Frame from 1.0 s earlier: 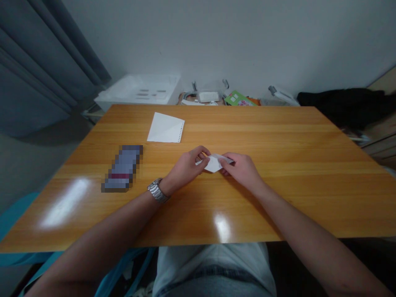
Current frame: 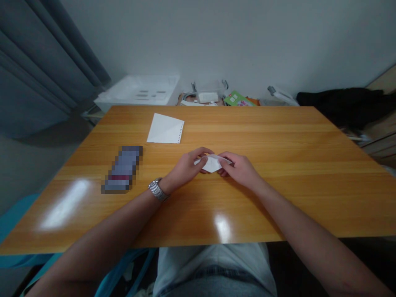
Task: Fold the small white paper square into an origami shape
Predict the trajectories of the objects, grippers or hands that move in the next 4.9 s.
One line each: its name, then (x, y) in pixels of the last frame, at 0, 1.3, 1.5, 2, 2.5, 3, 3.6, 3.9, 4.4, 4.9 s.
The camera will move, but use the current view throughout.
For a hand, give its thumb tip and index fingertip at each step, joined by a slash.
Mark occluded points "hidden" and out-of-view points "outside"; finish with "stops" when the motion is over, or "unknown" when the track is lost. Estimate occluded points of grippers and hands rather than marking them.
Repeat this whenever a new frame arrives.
left hand: (210, 158)/(213, 155) (209, 159)/(208, 156) (210, 158)/(208, 155) (208, 159)/(208, 157) (213, 162)/(213, 161) (213, 161)/(212, 160) (212, 159)/(210, 159) (214, 161)/(211, 159) (213, 160)/(209, 161) (214, 160)/(212, 164)

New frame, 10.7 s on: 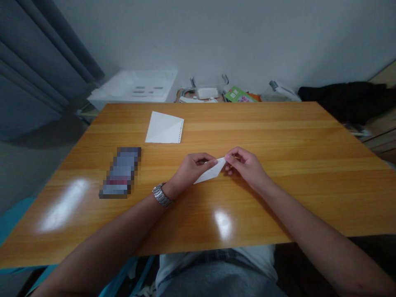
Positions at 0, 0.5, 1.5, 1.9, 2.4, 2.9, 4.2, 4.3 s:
right hand: (225, 156)/(227, 160) (222, 161)/(224, 166) (227, 155)/(228, 160) (223, 161)/(224, 163) (224, 160)/(223, 164) (221, 163)/(221, 168) (226, 158)/(224, 165) (226, 158)/(223, 165)

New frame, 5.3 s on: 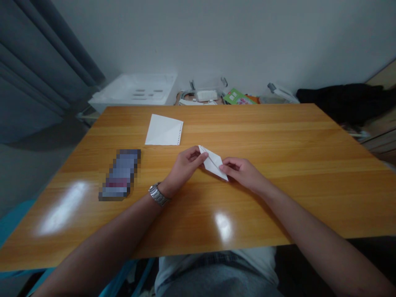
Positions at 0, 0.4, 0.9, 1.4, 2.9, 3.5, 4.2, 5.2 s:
folded white origami paper: (213, 163) (217, 170) (217, 171) (218, 171) (220, 172) (216, 162) (215, 170) (212, 174)
left hand: (209, 154)/(208, 158) (214, 160)/(213, 164) (214, 158)/(213, 164) (212, 155)/(212, 161) (216, 165)/(215, 165) (211, 158)/(208, 157) (219, 167)/(215, 166) (218, 166)/(216, 165)
right hand: (219, 166)/(220, 171) (218, 165)/(216, 171) (218, 167)/(217, 173) (218, 167)/(218, 173) (220, 167)/(219, 173) (224, 163)/(222, 165) stops

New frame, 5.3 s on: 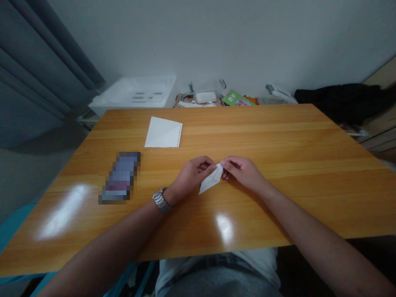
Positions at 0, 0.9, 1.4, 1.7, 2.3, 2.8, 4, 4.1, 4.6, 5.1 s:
folded white origami paper: (212, 177) (214, 182) (216, 182) (217, 182) (218, 183) (218, 182) (214, 174) (213, 173) (218, 170) (218, 162)
left hand: (217, 167)/(215, 169) (215, 161)/(212, 164) (213, 161)/(212, 164) (213, 161)/(213, 164) (210, 160)/(213, 165) (215, 163)/(215, 168) (208, 155)/(207, 160) (207, 154)/(206, 159) (203, 151)/(204, 163) (197, 147)/(201, 153)
right hand: (222, 163)/(222, 172) (213, 172)/(216, 177) (213, 173)/(215, 177) (213, 174)/(215, 177) (214, 174)/(215, 178) (215, 173)/(215, 177) (216, 171)/(217, 172) (216, 170)/(218, 172) (221, 167)/(221, 168) (227, 162)/(221, 161)

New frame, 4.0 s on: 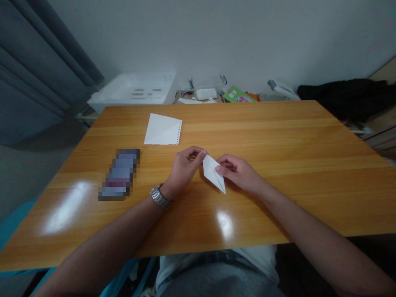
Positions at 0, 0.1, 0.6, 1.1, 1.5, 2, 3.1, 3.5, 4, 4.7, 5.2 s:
folded white origami paper: (213, 172) (213, 170) (218, 167) (217, 159) (216, 163) (212, 162) stops
left hand: (207, 152)/(206, 157) (206, 151)/(205, 156) (203, 148)/(204, 160) (197, 144)/(201, 150) (203, 153)/(204, 153) (208, 163)/(208, 159) (205, 160)/(205, 156) (209, 163)/(205, 157) (205, 160)/(207, 155) (206, 157)/(204, 162) (207, 164)/(209, 157)
right hand: (215, 168)/(217, 169) (216, 167)/(217, 169) (220, 164)/(221, 165) (227, 159)/(221, 158) (221, 165)/(217, 165) (219, 168)/(213, 167) (219, 162)/(210, 159) (219, 161)/(214, 156) (217, 165)/(215, 159) stops

